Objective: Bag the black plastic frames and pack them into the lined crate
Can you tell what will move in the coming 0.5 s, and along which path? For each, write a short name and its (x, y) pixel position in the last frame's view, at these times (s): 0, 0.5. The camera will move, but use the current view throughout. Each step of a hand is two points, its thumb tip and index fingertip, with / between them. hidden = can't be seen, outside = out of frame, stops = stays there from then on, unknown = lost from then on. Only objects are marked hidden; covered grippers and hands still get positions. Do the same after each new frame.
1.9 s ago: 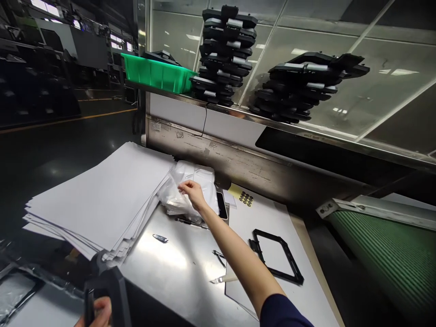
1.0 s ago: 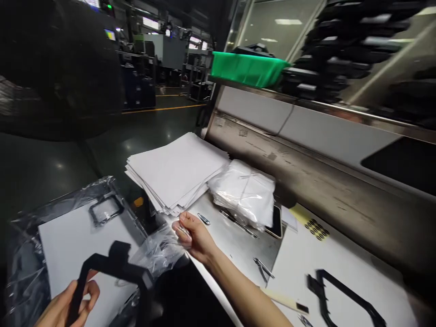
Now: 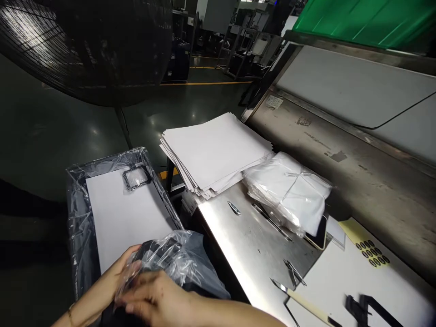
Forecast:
black plastic frame: (157, 277) (146, 273)
clear plastic bag: (174, 265) (157, 269)
left hand: (140, 258)/(140, 246) (123, 262)/(123, 275)
right hand: (130, 306)/(119, 306) (139, 316)/(130, 322)

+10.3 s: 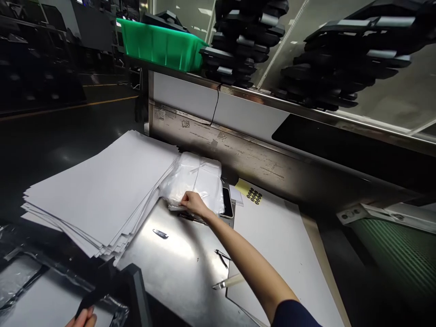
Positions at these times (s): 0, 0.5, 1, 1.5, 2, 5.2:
black plastic frame: hidden (132, 285) (186, 221) (159, 252) (167, 248) outside
clear plastic bag: (183, 189) (180, 192) (199, 185) (184, 188) (173, 198) outside
right hand: (180, 198)/(182, 199) (174, 200)/(175, 202) (212, 163)/(205, 166) (189, 171)/(188, 175) (173, 210)/(176, 218) outside

